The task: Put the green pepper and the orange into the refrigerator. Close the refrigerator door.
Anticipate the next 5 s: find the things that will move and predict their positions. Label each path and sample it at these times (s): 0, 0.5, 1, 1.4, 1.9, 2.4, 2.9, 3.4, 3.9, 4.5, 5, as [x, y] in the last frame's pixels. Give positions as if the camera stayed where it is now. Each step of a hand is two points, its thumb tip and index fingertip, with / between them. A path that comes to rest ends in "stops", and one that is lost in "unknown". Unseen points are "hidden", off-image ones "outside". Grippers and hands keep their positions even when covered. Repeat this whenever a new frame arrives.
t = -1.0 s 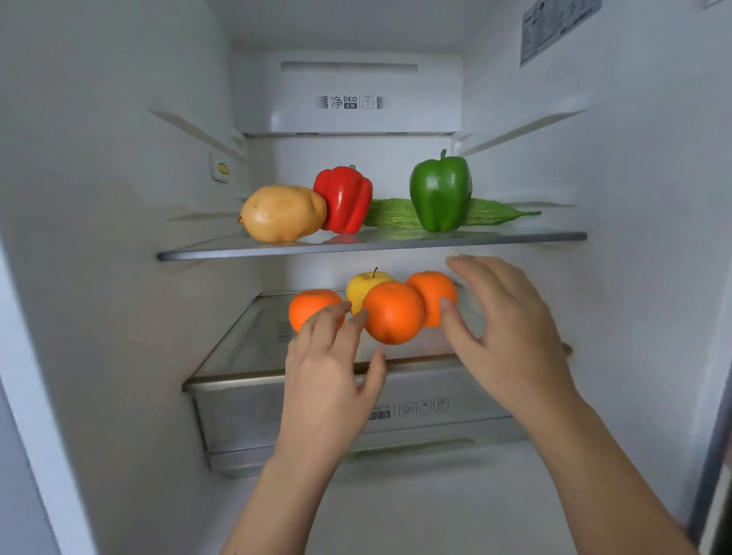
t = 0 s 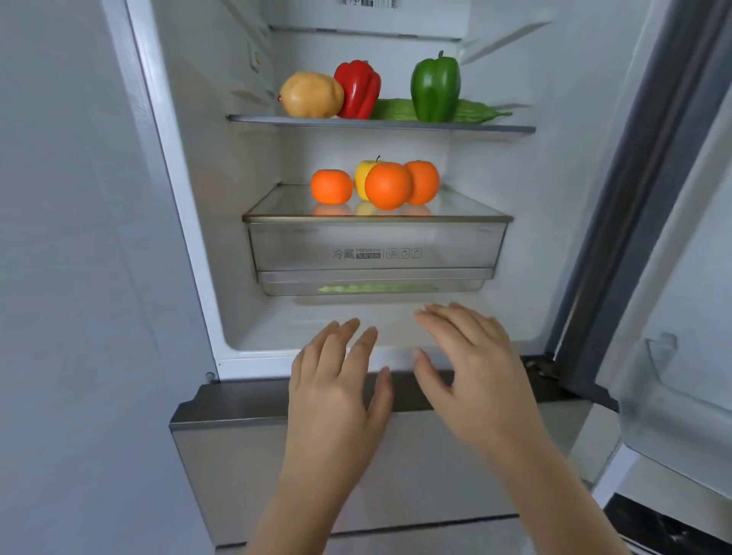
upper refrigerator door with clear bins: [681, 263] [681, 263] [681, 263] [681, 263] [681, 263] outside outside outside outside [549, 303] [437, 245]
left hand: [380, 367]/[368, 334] outside unknown
right hand: [421, 345]/[420, 315] outside/[613, 549] unknown

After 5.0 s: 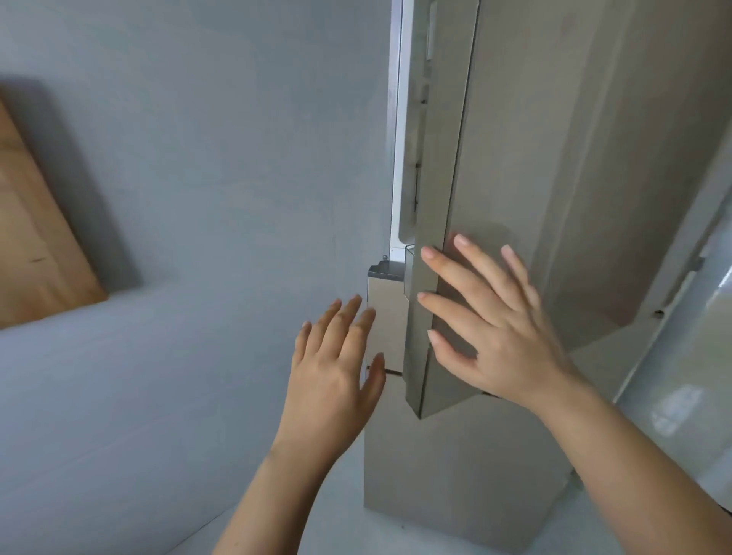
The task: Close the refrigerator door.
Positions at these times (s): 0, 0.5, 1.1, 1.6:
upper refrigerator door with clear bins: [549, 189] [474, 163] [468, 153] [468, 154]
left hand: [375, 353]/[365, 311] [338, 286]/[326, 263] [346, 234]/[340, 219] [342, 235]/[337, 222]
right hand: [433, 316]/[428, 295] [375, 246]/[365, 225] [367, 216]/[370, 192] [368, 213]/[371, 194]

